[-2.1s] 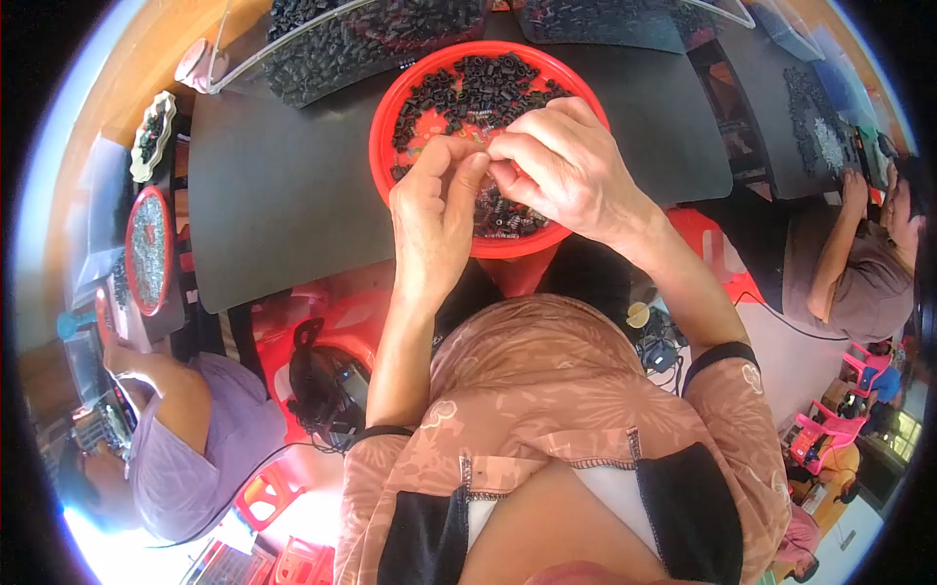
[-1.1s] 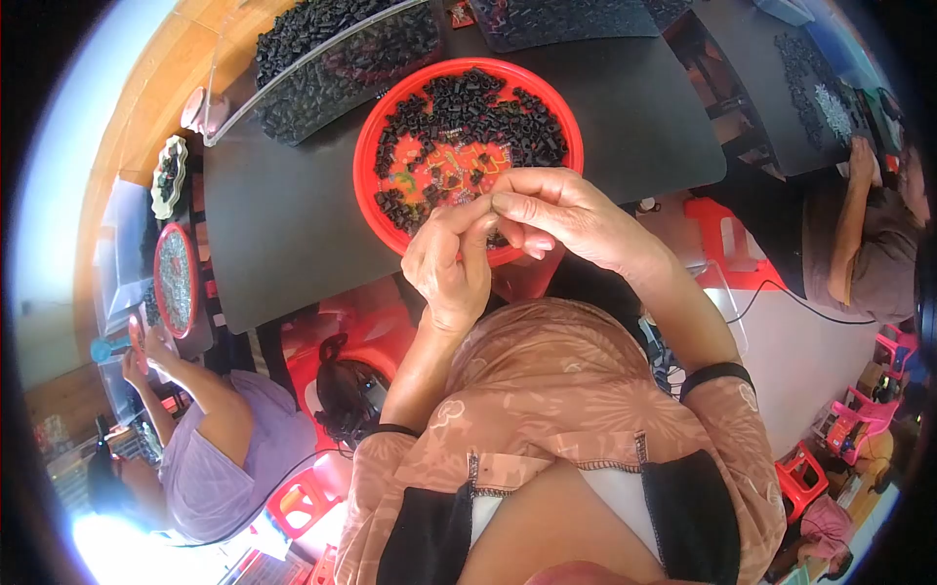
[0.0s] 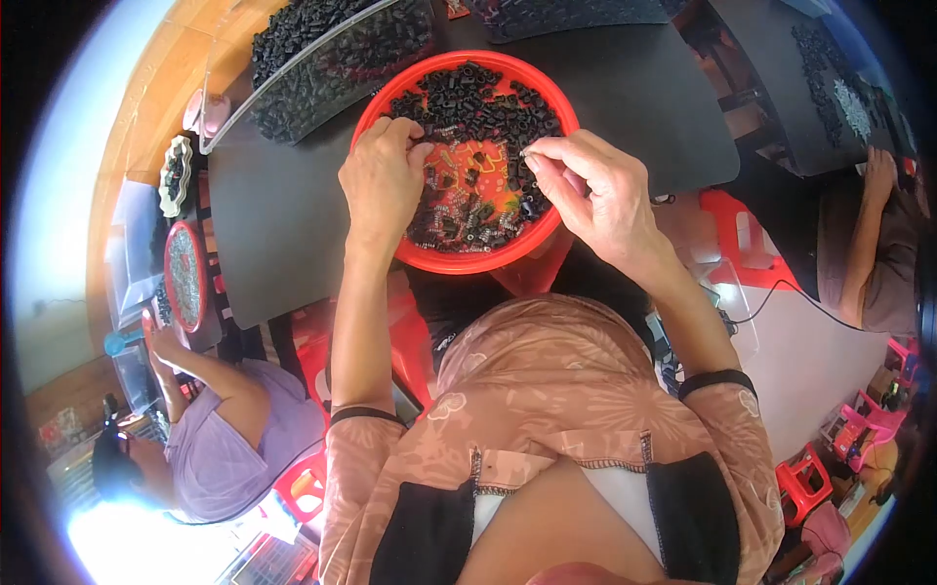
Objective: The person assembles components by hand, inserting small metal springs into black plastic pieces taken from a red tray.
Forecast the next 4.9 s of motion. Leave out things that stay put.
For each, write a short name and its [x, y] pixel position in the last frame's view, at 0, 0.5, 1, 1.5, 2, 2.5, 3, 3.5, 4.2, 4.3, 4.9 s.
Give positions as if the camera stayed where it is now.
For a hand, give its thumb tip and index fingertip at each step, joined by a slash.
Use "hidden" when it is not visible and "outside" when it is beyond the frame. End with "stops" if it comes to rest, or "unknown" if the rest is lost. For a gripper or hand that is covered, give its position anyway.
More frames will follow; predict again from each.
small metal spring: [524, 152] [514, 166] [473, 179] [470, 178] [465, 175] [476, 211] hidden hidden hidden hidden hidden
black plastic tube piece: hidden hidden [437, 164] [455, 177] [451, 177] [470, 213] [429, 221] [434, 215] [466, 206] [463, 207] [458, 212]
left hand: [423, 145]/[412, 135] [416, 142]/[414, 120] [430, 168]/[434, 150] [442, 179]/[445, 157] [441, 181]/[444, 161] [460, 212]/[464, 202] [419, 222]/[425, 211] [416, 217]/[425, 208] [450, 186]/[458, 182] [444, 187]/[455, 188] [439, 188]/[447, 195]
right hand: [540, 169]/[540, 153] [526, 180]/[529, 168] [490, 190]/[491, 177] [485, 188]/[489, 178] [486, 185]/[488, 173] [488, 217]/[500, 217] [465, 149]/[472, 142] [444, 141]/[451, 135] [479, 194]/[475, 181] [480, 194]/[470, 179] [469, 199]/[462, 185]

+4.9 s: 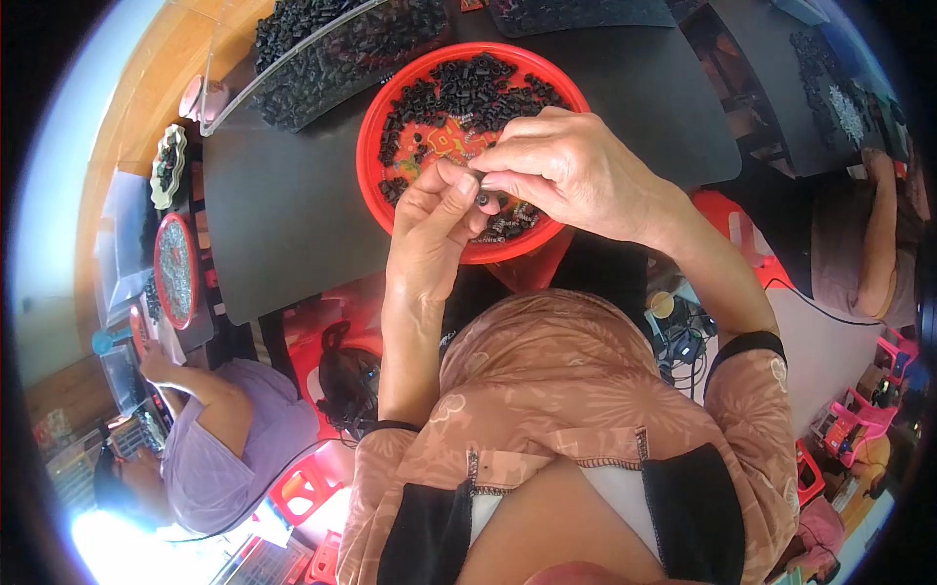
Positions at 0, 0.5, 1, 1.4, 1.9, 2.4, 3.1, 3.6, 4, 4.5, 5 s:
black plastic tube piece: [482, 197] [481, 198] [466, 182] [476, 186] [480, 190] [491, 181] [519, 205] hidden hidden hidden hidden
small black plastic cap: [477, 175] [476, 175] [486, 176] [485, 179] [488, 187] [496, 179] hidden hidden hidden hidden hidden
left hand: [463, 172]/[471, 180] [463, 172]/[468, 179] [447, 166]/[451, 158] [464, 178]/[464, 171] [472, 186]/[471, 178] [482, 185]/[478, 179] [512, 204]/[506, 202] [139, 90]/[119, 98] [303, 160]/[303, 166] [333, 150]/[328, 155] [353, 167]/[354, 156]
right hand: [497, 184]/[489, 169] [497, 183]/[486, 168] [504, 182]/[499, 169] [498, 187]/[493, 183] [502, 188]/[494, 194] [505, 186]/[505, 184] [528, 206]/[532, 199] [629, 80]/[627, 86] [626, 90]/[628, 99] [608, 97]/[615, 102] [603, 103]/[613, 109]

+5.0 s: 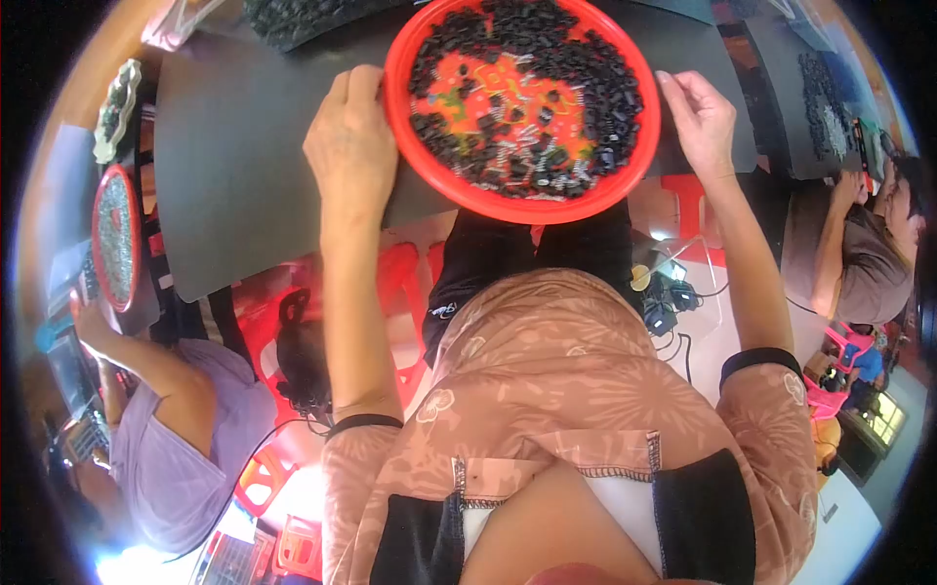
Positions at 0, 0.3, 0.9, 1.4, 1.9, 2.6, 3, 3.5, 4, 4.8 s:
black plastic tube piece: hidden hidden hidden [490, 105] hidden hidden hidden [513, 96] [515, 122] [482, 89]
small metal spring: hidden hidden hidden hidden hidden hidden hidden [532, 89] [530, 115] hidden
left hand: [376, 90]/[380, 76] [369, 92]/[371, 71] [484, 115]/[480, 105] [483, 115]/[478, 99] [474, 109]/[483, 88] [477, 101]/[479, 82] [474, 97]/[476, 77] [511, 105]/[503, 83] [509, 129]/[502, 110] [472, 94]/[473, 82]
right hand: [660, 79]/[664, 86] [663, 79]/[670, 93] [661, 79]/[670, 91] [650, 72]/[657, 80] [558, 118]/[555, 96] [563, 109]/[554, 98] [549, 110]/[552, 103] [549, 99]/[553, 88] [549, 111]/[537, 73] [591, 91]/[588, 82]

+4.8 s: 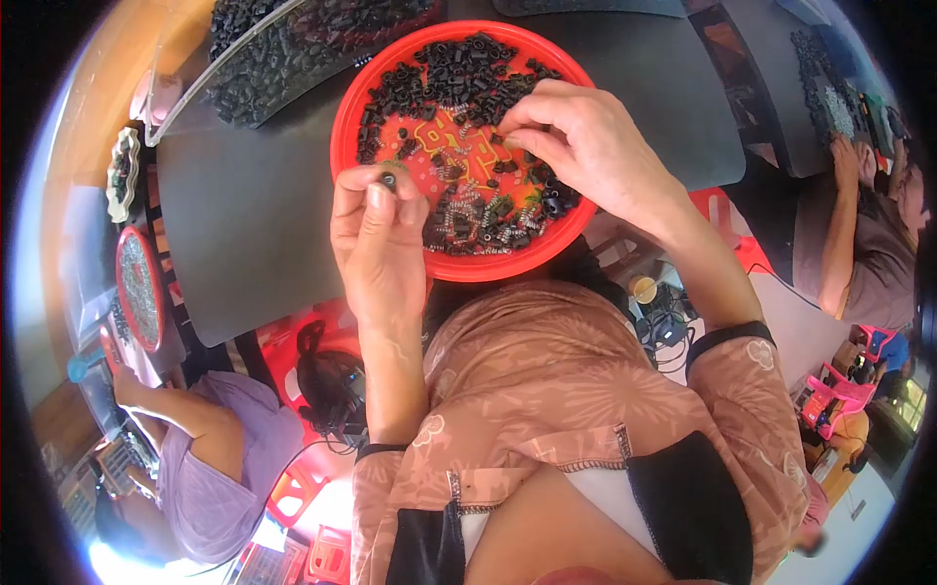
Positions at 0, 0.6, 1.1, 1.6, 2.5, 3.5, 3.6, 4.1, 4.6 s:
black plastic tube piece: [387, 181] [389, 188] [427, 188] [446, 192] [473, 186] [464, 192] [460, 192] [467, 196] [462, 189]
small black plastic cap: [496, 139] [498, 138] [435, 177] [453, 187] hidden [471, 188] stops
left hand: [375, 192]/[379, 176] [373, 200]/[377, 181] [421, 191]/[417, 176] [444, 194]/[430, 182] [462, 195]/[458, 193] [452, 194]/[465, 205] [447, 193]/[463, 204] [457, 197]/[475, 211] [459, 193]/[465, 202]
right hand: [521, 140]/[519, 129] [510, 140]/[510, 132] [451, 195]/[463, 171] [471, 199]/[469, 183] [490, 189]/[491, 185] [486, 188]/[490, 196] [480, 189]/[485, 196] [484, 192]/[485, 200] [485, 197]/[498, 196]

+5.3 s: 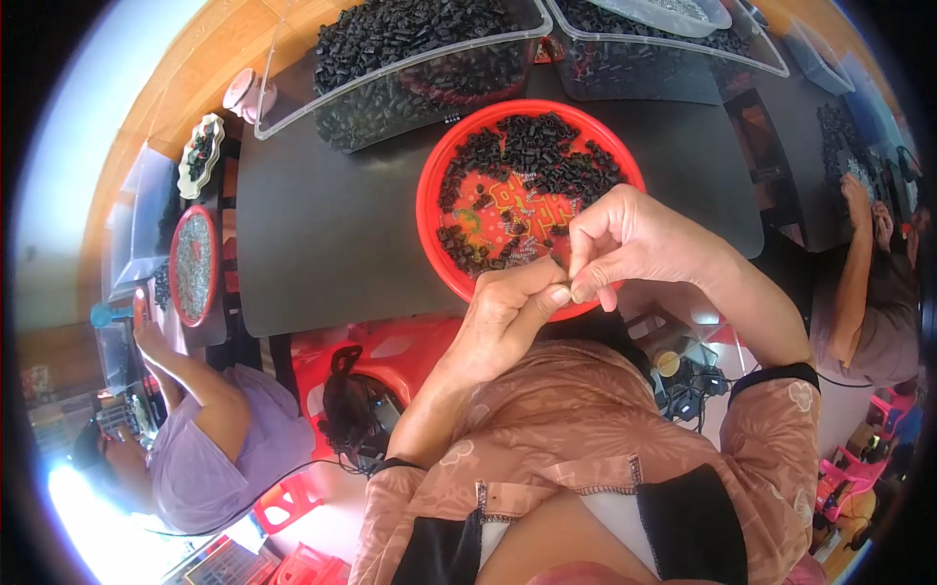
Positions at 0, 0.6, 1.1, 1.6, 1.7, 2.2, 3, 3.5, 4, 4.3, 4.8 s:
small metal spring: hidden hidden hidden hidden hidden hidden [549, 181] [549, 189] [549, 198] [558, 204] [559, 223]
left hand: [566, 283]/[561, 303] [152, 146]/[171, 121] [459, 168]/[470, 161] [419, 192]/[432, 186] [422, 194]/[434, 186] [471, 184]/[469, 175] [540, 188]/[533, 185] [545, 171]/[534, 159] [539, 190]/[549, 194] [541, 214]/[540, 205] [551, 230]/[549, 227]
right hand: [576, 294]/[579, 287] [589, 251]/[588, 253] [582, 211]/[589, 215] [501, 187]/[497, 182] [488, 185]/[485, 179] [515, 171]/[518, 162] [566, 176]/[565, 165] [551, 205]/[538, 184] [564, 203]/[563, 189] [574, 190]/[572, 199] [572, 222]/[571, 221]

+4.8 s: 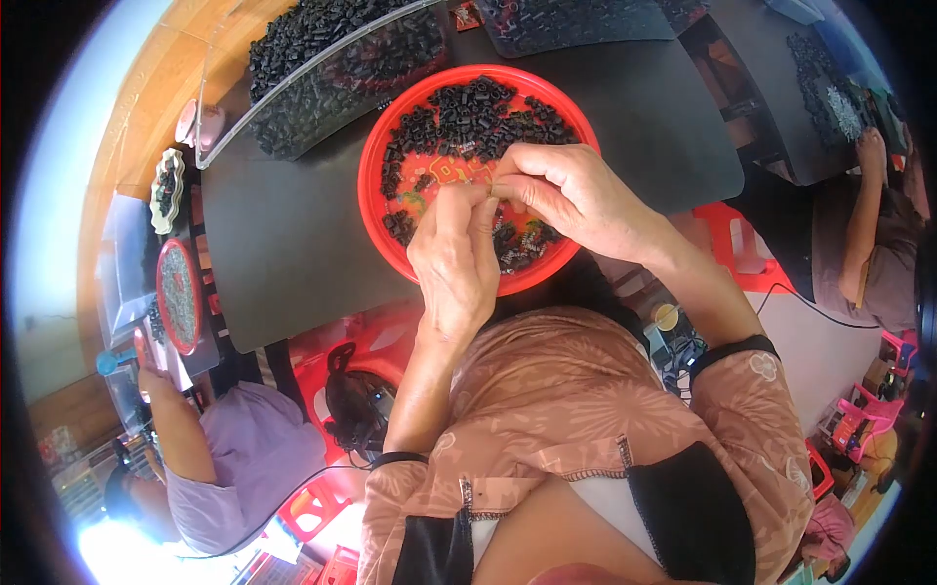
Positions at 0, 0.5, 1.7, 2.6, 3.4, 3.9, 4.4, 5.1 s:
small metal spring: [490, 190] [510, 193] [600, 124] [601, 113] [474, 167] [444, 172] hidden hidden
black plastic tube piece: hidden hidden hidden [478, 99] [466, 173] [439, 176] [370, 159] [331, 185]
left hand: [485, 199]/[481, 196] [481, 176]/[486, 204] [475, 96]/[470, 84] [473, 113]/[469, 106] [463, 183]/[461, 162] [437, 184]/[430, 170] [364, 168]/[360, 157] [320, 195]/[325, 181]
right hand: [500, 187]/[503, 185] [523, 187]/[529, 178] [606, 125]/[603, 123] [609, 116]/[603, 113] [486, 169]/[487, 159] [450, 182]/[463, 181] [465, 176]/[473, 169] [468, 200]/[477, 197]

